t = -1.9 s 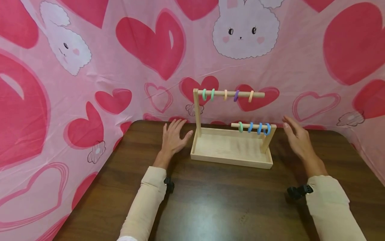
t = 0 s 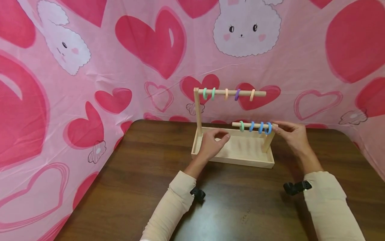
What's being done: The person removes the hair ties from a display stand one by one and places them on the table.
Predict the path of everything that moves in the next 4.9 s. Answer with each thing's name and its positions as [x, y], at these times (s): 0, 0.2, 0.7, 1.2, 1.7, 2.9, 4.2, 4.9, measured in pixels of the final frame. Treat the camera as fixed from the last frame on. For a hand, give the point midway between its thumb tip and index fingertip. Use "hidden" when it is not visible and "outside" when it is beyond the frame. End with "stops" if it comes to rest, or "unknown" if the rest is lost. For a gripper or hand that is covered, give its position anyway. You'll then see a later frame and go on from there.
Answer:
green hair tie: [242, 126] [242, 126] [242, 126] [242, 126] [242, 126] [237, 125] [229, 129] [233, 139]
left hand: [230, 134] [236, 132] [240, 131] [244, 130] [247, 129] [239, 128] [229, 132] [231, 142]

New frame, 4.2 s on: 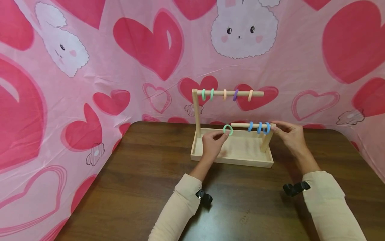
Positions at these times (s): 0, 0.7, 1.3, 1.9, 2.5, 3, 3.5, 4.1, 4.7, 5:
green hair tie: [228, 130] [231, 140] [240, 155] [249, 175] [245, 177] stops
left hand: [228, 133] [230, 143] [238, 159] [247, 177] [243, 181] [242, 178] [243, 178] [241, 168] [245, 152] [247, 142]

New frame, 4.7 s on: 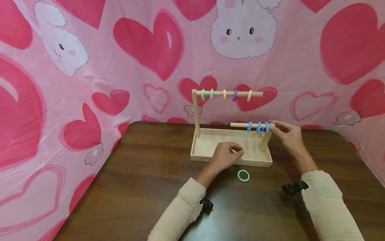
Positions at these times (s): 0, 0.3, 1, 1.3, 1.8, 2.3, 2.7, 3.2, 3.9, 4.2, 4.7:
blue hair tie: [250, 127] [250, 127] [250, 127] [250, 127] [250, 127] [248, 126] [247, 127] [245, 126] [238, 126] [234, 126] [230, 127]
left hand: [245, 152] [246, 142] [250, 134] [250, 133] [252, 131] [251, 130] [248, 130] [246, 129] [239, 130] [236, 129] [231, 130]

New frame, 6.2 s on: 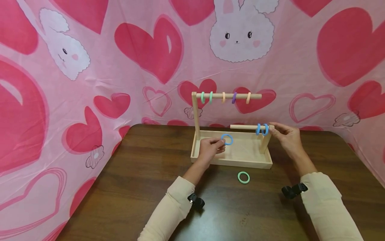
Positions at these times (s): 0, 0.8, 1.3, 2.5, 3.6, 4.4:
blue hair tie: [227, 139] [230, 154] [234, 168] [229, 176] stops
left hand: [225, 141] [229, 157] [231, 171] [227, 179] [226, 171] [242, 153]

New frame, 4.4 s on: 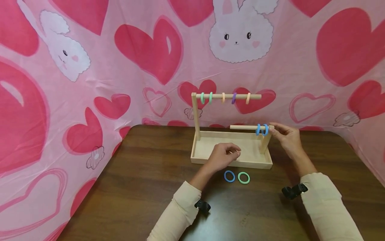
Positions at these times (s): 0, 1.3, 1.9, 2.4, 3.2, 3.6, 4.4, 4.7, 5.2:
blue hair tie: [258, 130] [258, 130] [258, 130] [256, 129] [253, 130] [247, 130] [237, 129] [235, 129] [231, 130]
left hand: [242, 153] [258, 139] [263, 133] [262, 134] [255, 134] [249, 133] [240, 133] [237, 132] [232, 133]

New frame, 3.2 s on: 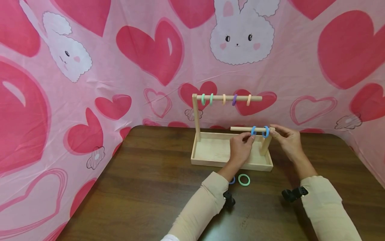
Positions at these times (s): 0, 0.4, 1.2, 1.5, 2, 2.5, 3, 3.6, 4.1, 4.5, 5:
blue hair tie: [253, 131] [248, 131] [238, 131] [236, 131] [231, 131] [228, 133] [229, 136] [227, 141] [223, 147] [220, 154] [219, 163]
left hand: [256, 135] [250, 135] [240, 134] [238, 134] [232, 134] [229, 137] [228, 140] [226, 144] [222, 150] [218, 157] [217, 166]

